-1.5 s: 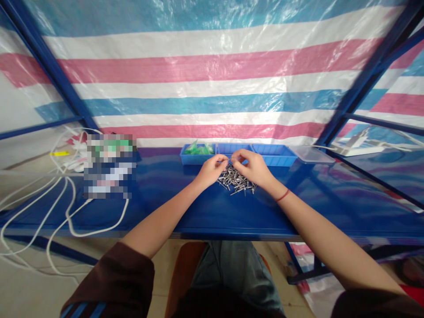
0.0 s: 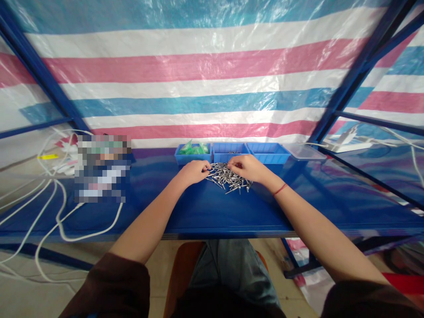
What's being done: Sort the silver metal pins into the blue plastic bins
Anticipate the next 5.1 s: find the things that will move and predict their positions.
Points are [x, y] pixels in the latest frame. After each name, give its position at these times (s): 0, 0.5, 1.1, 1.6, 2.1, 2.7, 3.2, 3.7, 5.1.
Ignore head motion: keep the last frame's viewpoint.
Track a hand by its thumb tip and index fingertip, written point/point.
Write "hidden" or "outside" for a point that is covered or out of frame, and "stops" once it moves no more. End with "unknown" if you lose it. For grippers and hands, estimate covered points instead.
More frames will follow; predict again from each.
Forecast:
silver metal pin: hidden hidden hidden hidden [221, 166] [224, 158] [224, 156] [222, 157] hidden
left hand: [207, 173]/[211, 171] [210, 171]/[214, 171] [212, 172]/[217, 172] [215, 174]/[216, 175] [219, 165]/[219, 167] [223, 157]/[222, 158] [222, 158]/[222, 155] [222, 159]/[225, 160] [220, 170]/[221, 171]
right hand: [229, 166]/[228, 171] [228, 169]/[227, 174] [227, 171]/[230, 177] [227, 172]/[229, 177] [223, 171]/[223, 171] [223, 159]/[222, 164] [224, 155]/[226, 161] [223, 160]/[226, 160] [225, 165]/[222, 166]

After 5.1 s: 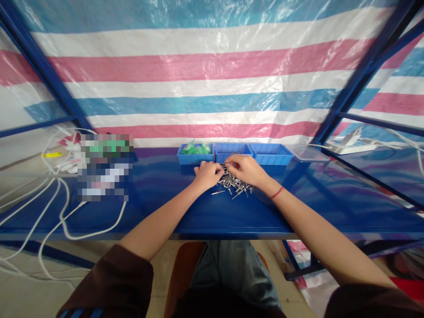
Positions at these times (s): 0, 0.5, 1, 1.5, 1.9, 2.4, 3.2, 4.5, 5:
silver metal pin: [224, 165] [225, 160] [226, 158] [225, 156] [223, 155] [231, 145] hidden hidden hidden
left hand: [223, 171]/[223, 172] [223, 163]/[225, 160] [224, 159]/[224, 160] [222, 159]/[224, 159] [221, 157]/[225, 159] [223, 166]/[227, 167] [217, 169]/[221, 169] [223, 173]/[221, 174] [220, 163]/[221, 165]
right hand: [227, 166]/[225, 166] [225, 160]/[225, 166] [225, 157]/[228, 168] [225, 156]/[227, 158] [226, 155]/[230, 160] [230, 146]/[232, 148] [231, 172]/[226, 176] [228, 172]/[226, 177] [228, 165]/[229, 168]

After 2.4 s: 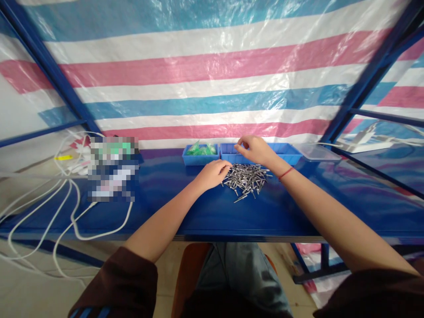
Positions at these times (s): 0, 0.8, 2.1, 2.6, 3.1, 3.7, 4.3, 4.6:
silver metal pin: hidden hidden hidden [231, 165] [239, 157] [234, 159] stops
left hand: [229, 167]/[233, 168] [223, 170]/[227, 170] [229, 174]/[227, 175] [226, 163]/[227, 166] [228, 166]/[228, 166] [231, 157]/[230, 159] [228, 155]/[230, 156] [229, 156]/[231, 165]
right hand: [236, 146]/[238, 149] [237, 172]/[233, 177] [235, 173]/[232, 178] [234, 166]/[235, 169] [242, 159]/[242, 162] [234, 159]/[235, 163] [233, 158]/[237, 158] [235, 159]/[238, 160]

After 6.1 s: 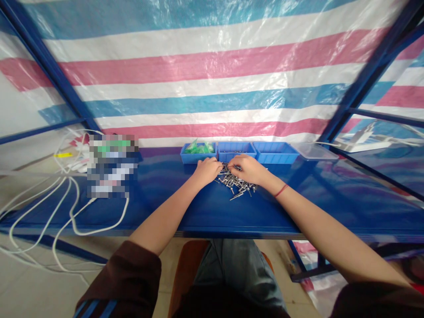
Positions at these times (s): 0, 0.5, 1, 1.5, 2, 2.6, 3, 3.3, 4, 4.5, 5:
silver metal pin: hidden [228, 164] [229, 157] [228, 157] [233, 143] hidden hidden hidden hidden hidden hidden
silver metal pin: hidden hidden hidden hidden hidden hidden hidden hidden [229, 169] [230, 161] [228, 160]
left hand: [221, 167]/[222, 170] [219, 160]/[220, 162] [229, 160]/[231, 162] [231, 161]/[229, 162] [219, 153]/[218, 150] [223, 174]/[226, 176] [223, 179]/[227, 180] [222, 176]/[227, 178] [225, 169]/[225, 171] [229, 164]/[230, 165] [227, 163]/[226, 163]
right hand: [232, 168]/[230, 173] [231, 165]/[229, 166] [228, 156]/[228, 159] [230, 158]/[228, 159] [235, 144]/[234, 147] [246, 173]/[241, 175] [235, 180]/[230, 181] [232, 178]/[230, 180] [235, 174]/[230, 172] [229, 162]/[231, 164] [232, 162]/[230, 164]

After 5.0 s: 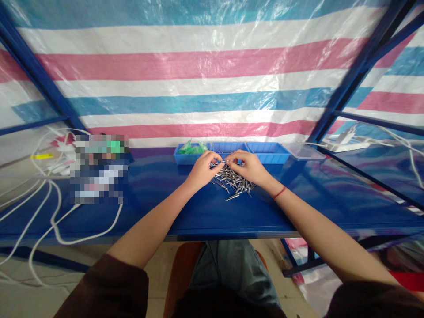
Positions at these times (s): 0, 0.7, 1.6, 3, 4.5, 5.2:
silver metal pin: hidden hidden [225, 163] [230, 142] hidden hidden
left hand: [222, 164]/[221, 164] [215, 178]/[218, 179] [224, 166]/[223, 163] [218, 169]/[222, 168] [220, 160]/[221, 160] [220, 158]/[221, 157]
right hand: [227, 163]/[225, 164] [233, 154]/[231, 153] [224, 163]/[224, 167] [231, 144]/[231, 142] [224, 163]/[222, 163] [225, 160]/[224, 158]

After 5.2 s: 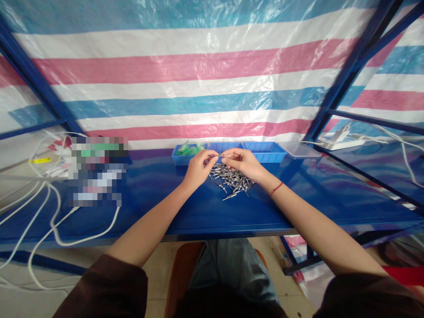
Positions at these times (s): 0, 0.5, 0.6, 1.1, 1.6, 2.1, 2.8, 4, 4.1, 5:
silver metal pin: [220, 155] [227, 142] [228, 144] hidden hidden hidden hidden hidden hidden hidden
left hand: [217, 158]/[218, 157] [217, 160]/[219, 154] [218, 166]/[223, 164] [219, 173]/[220, 175] [225, 182]/[224, 183] [220, 163]/[220, 165] [223, 165]/[223, 168] [214, 172]/[219, 170] [216, 174]/[218, 175] [216, 172]/[216, 177]
right hand: [221, 161]/[220, 158] [227, 146]/[225, 144] [229, 146]/[227, 141] [228, 163]/[224, 162] [233, 170]/[228, 174] [223, 168]/[225, 170] [223, 161]/[223, 164] [228, 157]/[224, 158] [227, 169]/[221, 171] [224, 171]/[221, 174]

